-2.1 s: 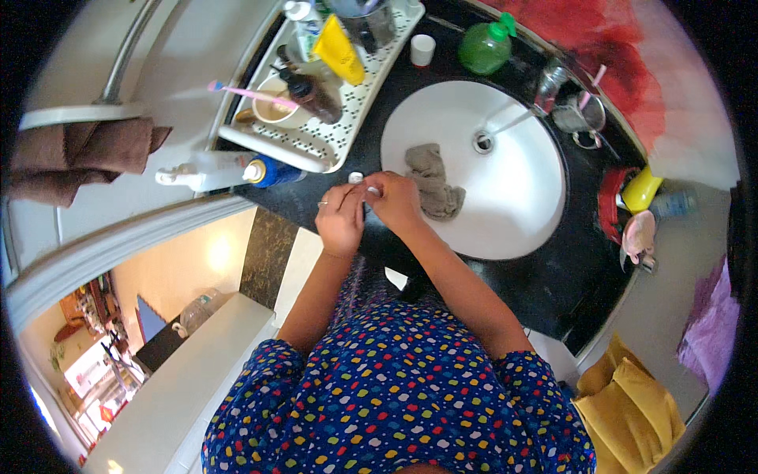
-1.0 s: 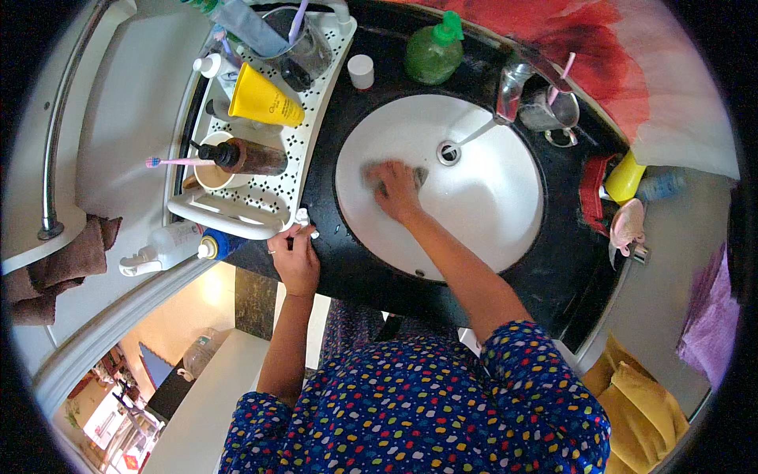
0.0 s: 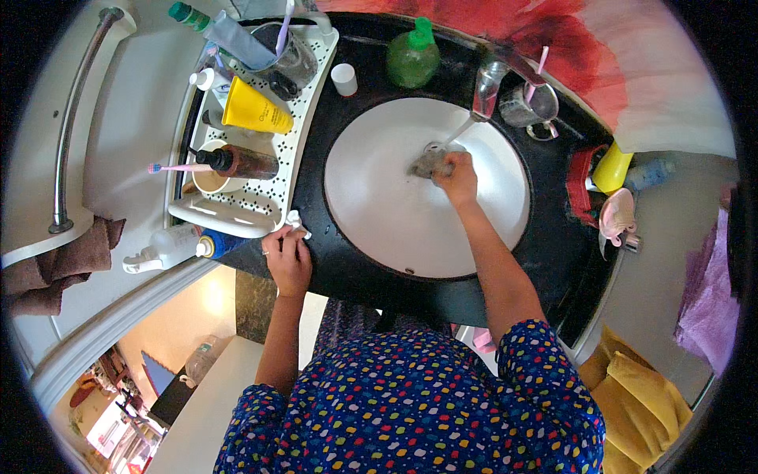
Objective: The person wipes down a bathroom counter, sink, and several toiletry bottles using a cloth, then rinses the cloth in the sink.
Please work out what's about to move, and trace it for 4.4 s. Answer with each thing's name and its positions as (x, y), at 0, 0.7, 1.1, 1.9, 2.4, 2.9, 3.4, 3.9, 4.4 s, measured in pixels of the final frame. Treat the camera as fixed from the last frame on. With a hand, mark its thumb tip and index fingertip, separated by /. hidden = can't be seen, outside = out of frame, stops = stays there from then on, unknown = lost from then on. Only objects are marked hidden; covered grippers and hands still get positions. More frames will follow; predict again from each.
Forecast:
gray cleaning cloth: (431, 164) (421, 149) (433, 166) (449, 168) (444, 167) (434, 168) (420, 165) (418, 165) (424, 169)
left hand: (299, 240)/(300, 233) (398, 153)/(392, 133) (404, 143)/(396, 133) (463, 197)/(459, 172) (452, 169)/(443, 165) (427, 140)/(417, 145) (405, 161)/(396, 154) (402, 151)/(401, 151) (380, 144)/(373, 139)
right hand: (436, 170)/(436, 164) (443, 131)/(441, 130) (468, 173)/(467, 157) (459, 150)/(448, 149) (445, 154)/(435, 152) (446, 149)/(435, 149) (453, 150)/(454, 151) (455, 157)/(451, 157) (459, 173)/(465, 163)

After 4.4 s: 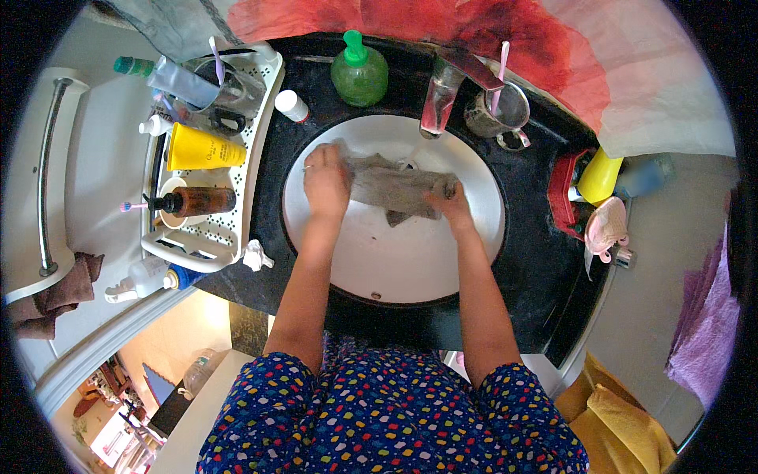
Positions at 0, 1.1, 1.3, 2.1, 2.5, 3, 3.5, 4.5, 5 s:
gray cleaning cloth: (393, 187) (414, 178) (404, 179) (416, 181) (410, 173) (403, 160) (385, 165) (410, 162) (414, 186)
left hand: (346, 165)/(338, 159) (426, 176)/(410, 172) (405, 158)/(395, 164) (412, 190)/(411, 158) (404, 146)/(406, 152) (387, 132)/(393, 139) (366, 129)/(373, 138) (417, 191)/(418, 172) (413, 208)/(427, 195)
right hand: (435, 189)/(443, 176) (425, 157)/(410, 154) (419, 154)/(404, 155) (437, 147)/(407, 149) (427, 147)/(417, 147) (410, 141)/(414, 140) (398, 184)/(410, 172) (430, 143)/(415, 138) (437, 144)/(407, 145)

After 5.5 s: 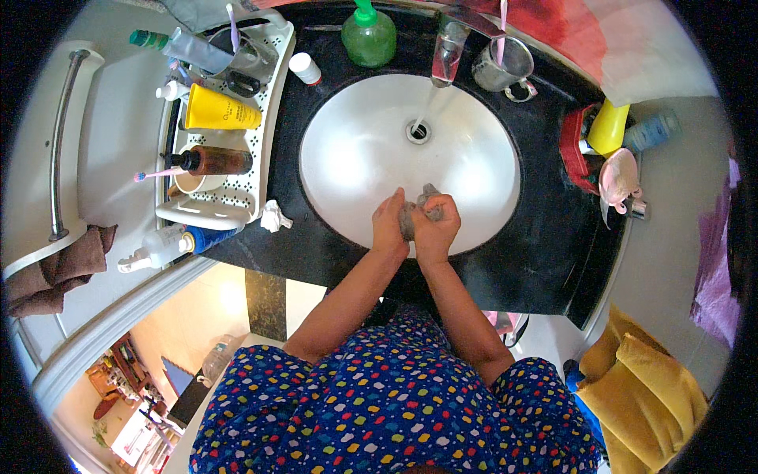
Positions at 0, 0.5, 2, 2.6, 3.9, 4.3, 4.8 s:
gray cleaning cloth: (417, 213) (376, 228) (483, 226) (440, 236) (384, 265) (344, 276) (344, 273)
dark bottle with silver cap: (636, 209) (636, 209) (636, 209) (636, 209) (489, 208) (295, 93) (286, 85)
left hand: (399, 189)/(407, 197) (405, 198)/(412, 218) (452, 230)/(477, 209) (442, 217)/(448, 200) (376, 267)/(377, 245) (331, 283)/(333, 260) (329, 281)/(331, 257)
right hand: (418, 205)/(428, 205) (377, 256)/(379, 252) (520, 222)/(527, 202) (577, 186)/(572, 192) (467, 197)/(488, 179) (312, 121)/(324, 93) (304, 116)/(315, 81)

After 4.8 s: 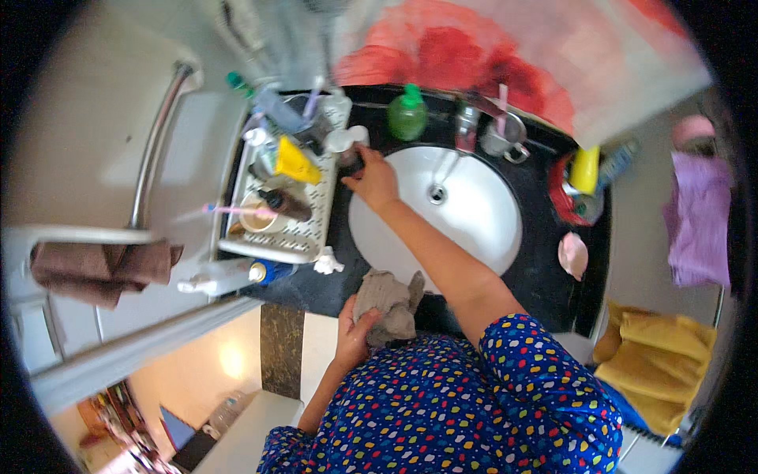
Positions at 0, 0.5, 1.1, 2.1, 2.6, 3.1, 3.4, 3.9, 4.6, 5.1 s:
gray cleaning cloth: (388, 306) (407, 281) (429, 282) (435, 278) (436, 248) (552, 179) (530, 187) (542, 193) (488, 249) (543, 190)
small round pink mirror: (573, 255) (579, 250) (558, 268) stops
red basket of toiletries: (576, 190) (576, 190) (576, 190) (564, 215) (529, 293) (520, 309) (521, 310) (506, 310) stops
left hand: (377, 312)/(375, 295) (387, 275)/(392, 264) (416, 282)/(421, 272) (420, 274)/(426, 262) (435, 254)/(437, 237) (554, 177)/(554, 159) (529, 194)/(536, 164) (551, 191)/(560, 177) (517, 231)/(530, 228) (550, 183)/(556, 181)
right hand: (347, 181)/(356, 151) (546, 247)/(560, 234) (578, 247)/(584, 242) (565, 247)/(558, 242) (530, 326)/(530, 312) (514, 342)/(515, 332) (514, 339)/(518, 328) (503, 349)/(509, 335) (500, 347)/(509, 335) (496, 350)/(510, 338)

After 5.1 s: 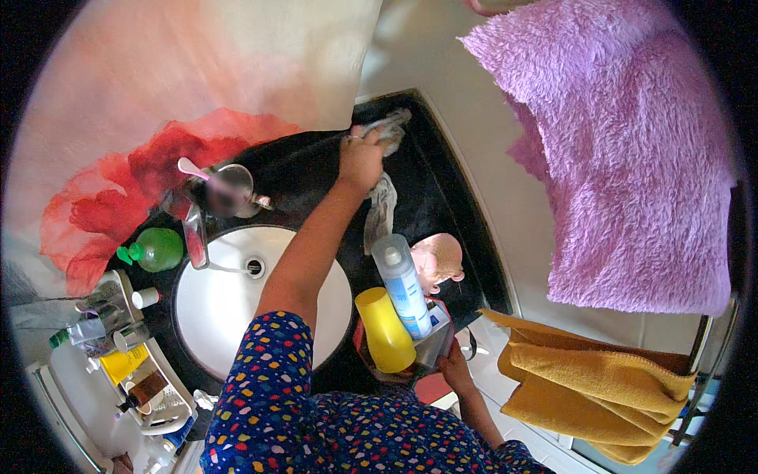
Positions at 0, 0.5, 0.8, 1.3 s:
gray cleaning cloth: (381, 172) (379, 169) (347, 186) (413, 159)
left hand: (385, 158)/(392, 150) (374, 137)/(376, 125) (342, 179)/(319, 169) (413, 137)/(406, 125)
right hand: (436, 359)/(446, 336) (436, 354)/(449, 330) (440, 359)/(448, 333) (444, 372)/(450, 348)

